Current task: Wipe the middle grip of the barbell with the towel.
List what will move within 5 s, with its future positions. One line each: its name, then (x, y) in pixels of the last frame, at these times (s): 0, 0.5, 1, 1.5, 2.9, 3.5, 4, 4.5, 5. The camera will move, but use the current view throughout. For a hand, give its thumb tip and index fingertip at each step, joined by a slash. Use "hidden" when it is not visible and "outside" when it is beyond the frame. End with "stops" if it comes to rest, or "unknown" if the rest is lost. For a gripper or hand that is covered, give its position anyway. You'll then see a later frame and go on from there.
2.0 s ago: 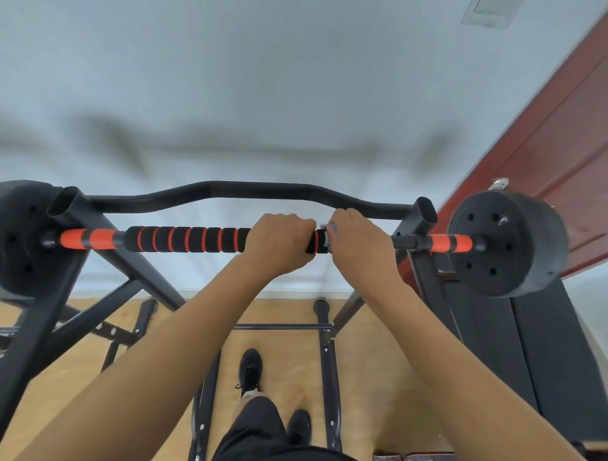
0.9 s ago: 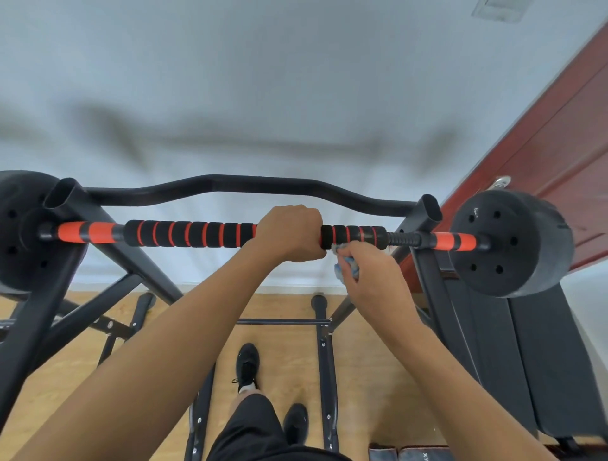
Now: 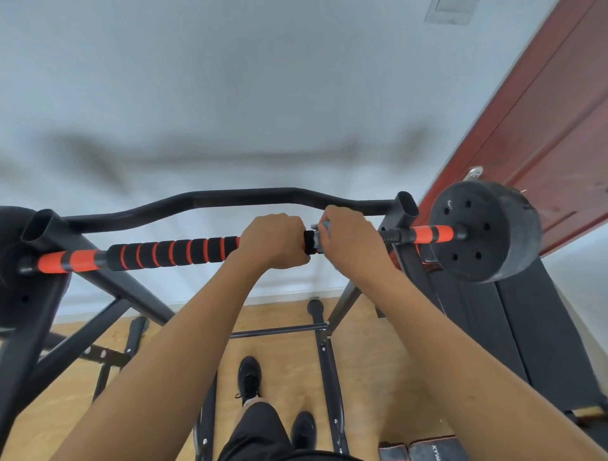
blue and grey patterned towel: (321, 236) (338, 239) (325, 246) (334, 228) (336, 241) (336, 222) (353, 264) (336, 238) (355, 285)
left hand: (301, 249)/(291, 247) (311, 248)/(296, 236) (301, 262)/(293, 258) (310, 247)/(292, 239) (305, 257)/(295, 242) (315, 249)/(301, 242) (310, 256)/(299, 244) (326, 258)/(310, 248) (323, 254)/(304, 247)
right hand: (323, 225)/(325, 225) (331, 233)/(334, 231) (322, 247)/(320, 243) (327, 222)/(330, 222) (334, 237)/(336, 240) (340, 227)/(337, 226) (348, 255)/(345, 252) (334, 232)/(340, 235) (348, 282)/(352, 284)

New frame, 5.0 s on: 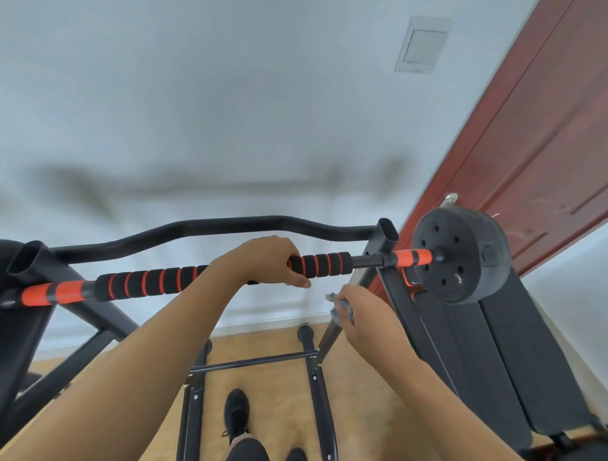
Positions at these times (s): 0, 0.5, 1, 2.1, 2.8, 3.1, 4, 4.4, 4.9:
blue and grey patterned towel: (341, 309) (324, 267) (332, 272) (323, 251) (313, 248) (323, 259) (364, 304) (365, 309) (382, 319)
left hand: (309, 280)/(292, 273) (297, 280)/(287, 272) (311, 279)/(298, 267) (316, 276)/(294, 273) (314, 275)/(294, 273) (316, 278)/(299, 274) (321, 271)/(315, 269) (349, 293)/(346, 299) (353, 290)/(331, 282)
right hand: (334, 306)/(338, 308) (328, 267)/(326, 265) (331, 265)/(330, 266) (320, 246)/(326, 246) (316, 250)/(320, 247) (323, 263)/(326, 257) (376, 299)/(364, 273) (375, 300)/(374, 277) (395, 295)/(376, 290)

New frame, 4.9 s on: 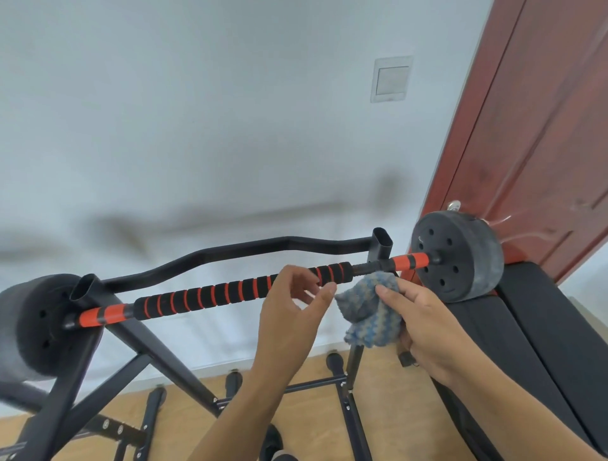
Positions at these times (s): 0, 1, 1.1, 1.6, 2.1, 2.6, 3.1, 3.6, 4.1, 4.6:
blue and grey patterned towel: (371, 309) (352, 335) (355, 332) (360, 299) (338, 266) (346, 278) (343, 278) (336, 275) (336, 261) (348, 277)
left hand: (337, 282)/(320, 278) (336, 305)/(343, 303) (335, 304)/(339, 303) (315, 300)/(323, 292) (312, 277)/(301, 273) (312, 285)/(303, 276) (312, 290)/(305, 280) (311, 290)/(306, 280) (312, 291)/(307, 281) (321, 289)/(308, 278)
right hand: (379, 286)/(363, 284) (348, 324)/(355, 314) (351, 316)/(357, 318) (341, 299)/(341, 287) (331, 264)/(329, 265) (342, 279)/(333, 272) (336, 281)/(334, 272) (332, 278)/(325, 269) (338, 257)/(339, 265) (343, 278)/(333, 270)

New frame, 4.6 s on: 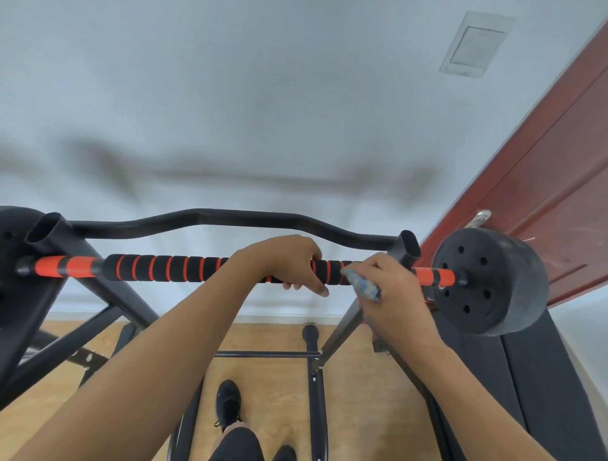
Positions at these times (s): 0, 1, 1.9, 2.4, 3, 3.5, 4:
blue and grey patterned towel: (363, 285) (358, 288) (367, 308) (357, 272) (350, 266) (371, 267) (374, 294)
left hand: (327, 288)/(313, 271) (328, 291)/(316, 279) (329, 289)/(312, 278) (341, 284)/(318, 265) (334, 296)/(318, 278) (327, 290)/(317, 279) (327, 291)/(319, 279)
right hand: (357, 285)/(346, 273) (356, 291)/(343, 277) (372, 314)/(356, 297) (355, 272)/(355, 266) (354, 269)/(344, 259) (370, 258)/(364, 255) (372, 297)/(362, 280)

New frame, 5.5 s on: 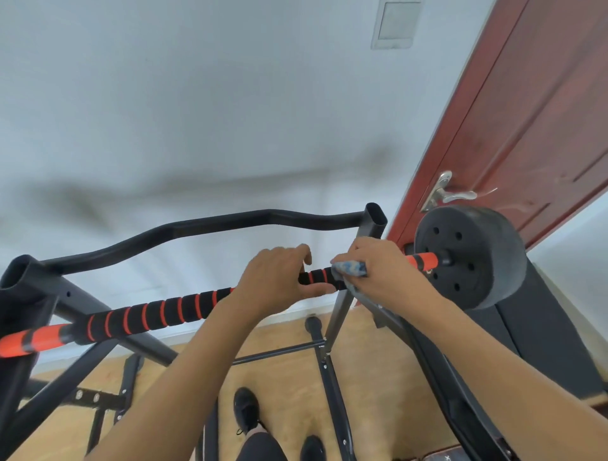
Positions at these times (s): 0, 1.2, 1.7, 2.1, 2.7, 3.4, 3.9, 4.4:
blue and grey patterned towel: (349, 269) (371, 287) (361, 282) (352, 278) (453, 251) (392, 282) (427, 287) (434, 298)
barbell with black and orange grip: (233, 299) (234, 304) (235, 305) (236, 305) (237, 304) (238, 315) (252, 326) (262, 343)
left hand: (334, 283)/(308, 268) (334, 297)/(307, 286) (335, 297)/(307, 282) (337, 299)/(311, 283) (340, 291)/(309, 292) (329, 314)/(305, 302) (324, 333)/(313, 311) (322, 347)/(321, 334)
right hand: (343, 270)/(338, 270) (374, 313)/(358, 267) (335, 253)/(357, 277) (347, 274)/(349, 273) (473, 240)/(460, 236) (389, 290)/(380, 269) (436, 293)/(424, 278) (454, 298)/(449, 296)

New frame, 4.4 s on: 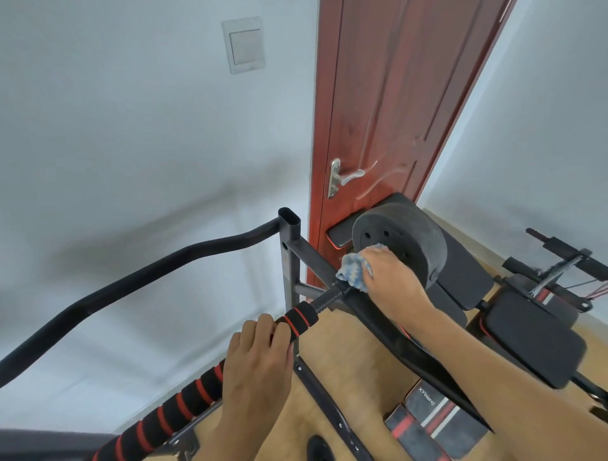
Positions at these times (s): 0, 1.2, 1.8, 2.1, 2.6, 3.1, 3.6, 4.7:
blue and grey patterned towel: (356, 269) (271, 337) (229, 283) (191, 296) (167, 347) (135, 357) (164, 327) (166, 333)
barbell with black and orange grip: (226, 375) (190, 403) (161, 332) stops
left hand: (283, 351)/(278, 341) (138, 458)/(129, 428) (124, 369)/(101, 358) (137, 354)/(120, 324) (147, 342)/(127, 319) (120, 333)/(118, 335) (170, 350)/(168, 343) (117, 316)/(123, 325)
right hand: (369, 263)/(366, 262) (260, 379)/(256, 342) (211, 315)/(214, 285) (181, 290)/(168, 262) (138, 308)/(149, 323) (120, 360)/(133, 330) (144, 274)/(144, 274) (170, 322)/(171, 307)

